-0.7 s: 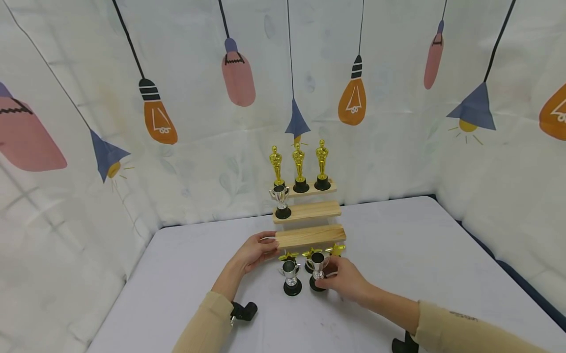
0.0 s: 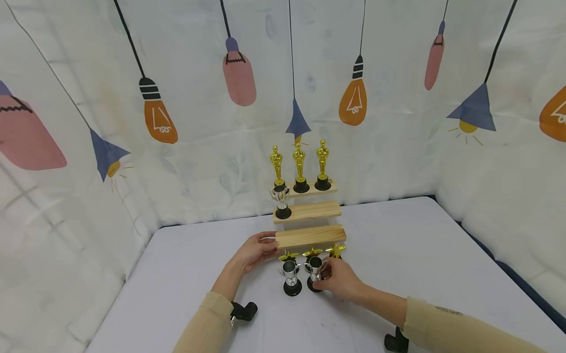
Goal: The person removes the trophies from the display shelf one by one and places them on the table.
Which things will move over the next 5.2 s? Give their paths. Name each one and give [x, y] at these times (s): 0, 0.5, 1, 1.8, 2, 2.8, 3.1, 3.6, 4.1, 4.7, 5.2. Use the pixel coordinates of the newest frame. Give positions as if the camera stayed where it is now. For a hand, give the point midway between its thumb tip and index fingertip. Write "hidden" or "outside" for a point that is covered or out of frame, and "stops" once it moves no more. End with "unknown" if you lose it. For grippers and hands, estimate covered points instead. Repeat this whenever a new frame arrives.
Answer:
silver cup trophy: [281, 202] [281, 202] [281, 202] [281, 202] [281, 202] [281, 203] [281, 203] [284, 203] [293, 203] [319, 212] [333, 224]
right hand: [308, 284] [322, 275] [329, 237] [285, 209] [280, 208] [274, 208] [272, 209] [275, 209] [285, 210] [310, 221] [325, 235]

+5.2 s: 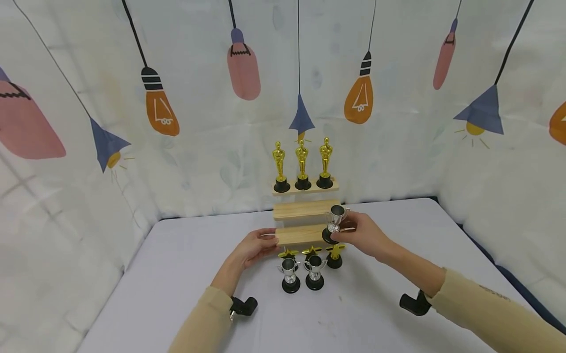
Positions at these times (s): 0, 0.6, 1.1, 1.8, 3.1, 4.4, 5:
silver cup trophy: [334, 224] [342, 248] [344, 266] [343, 271] stops
right hand: [325, 234] [333, 258] [334, 274] [333, 280] [340, 222] [316, 174] [314, 175]

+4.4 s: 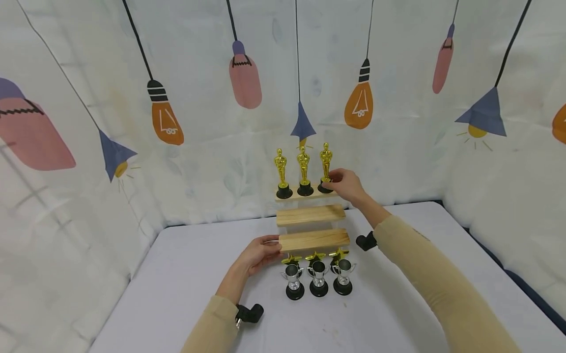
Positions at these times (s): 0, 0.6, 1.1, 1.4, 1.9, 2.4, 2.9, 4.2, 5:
gold statuette trophy: [325, 168] [324, 169] [330, 169] [332, 172] [331, 186] [329, 199] [323, 224] [308, 278] [298, 295]
right hand: [318, 179] [316, 181] [320, 182] [321, 185] [321, 201] [321, 216] [315, 243] [297, 296] [288, 313]

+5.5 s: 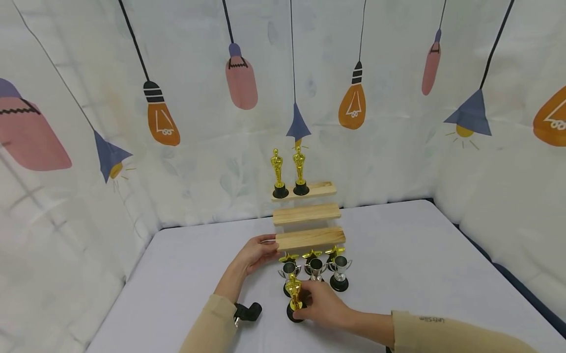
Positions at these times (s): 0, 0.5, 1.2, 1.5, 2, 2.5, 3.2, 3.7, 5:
gold statuette trophy: [300, 171] [300, 171] [300, 171] [300, 171] [300, 171] [300, 171] [299, 172] [305, 174] [334, 235]
right hand: [285, 314] [290, 311] [310, 277] [310, 255] [305, 203] [298, 182] [292, 184] [297, 186] [322, 254]

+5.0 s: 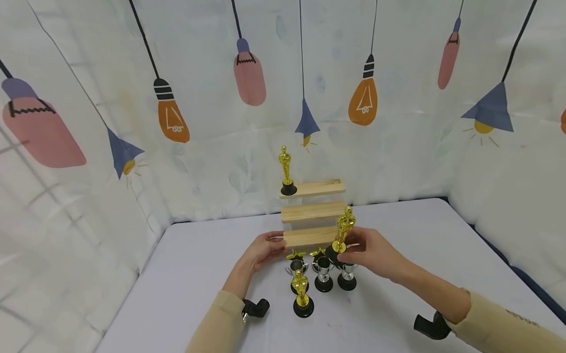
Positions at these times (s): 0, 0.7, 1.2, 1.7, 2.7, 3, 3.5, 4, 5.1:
gold statuette trophy: [342, 234] [331, 283] [324, 293] stops
gold statuette trophy: [286, 171] [286, 171] [286, 171] [286, 171] [286, 171] [286, 171] [286, 170] [285, 171] [320, 176]
right hand: [329, 253] [321, 298] [317, 308] [319, 301] [302, 199] [292, 187] [281, 182] [278, 183] [309, 192]

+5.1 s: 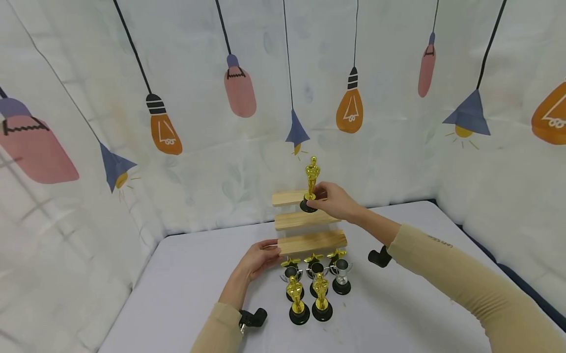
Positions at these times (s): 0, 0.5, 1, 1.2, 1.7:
gold statuette trophy: [311, 183] [338, 204] [361, 238] [363, 257] [354, 285]
right hand: [300, 199] [326, 222] [347, 255] [349, 273] [344, 303]

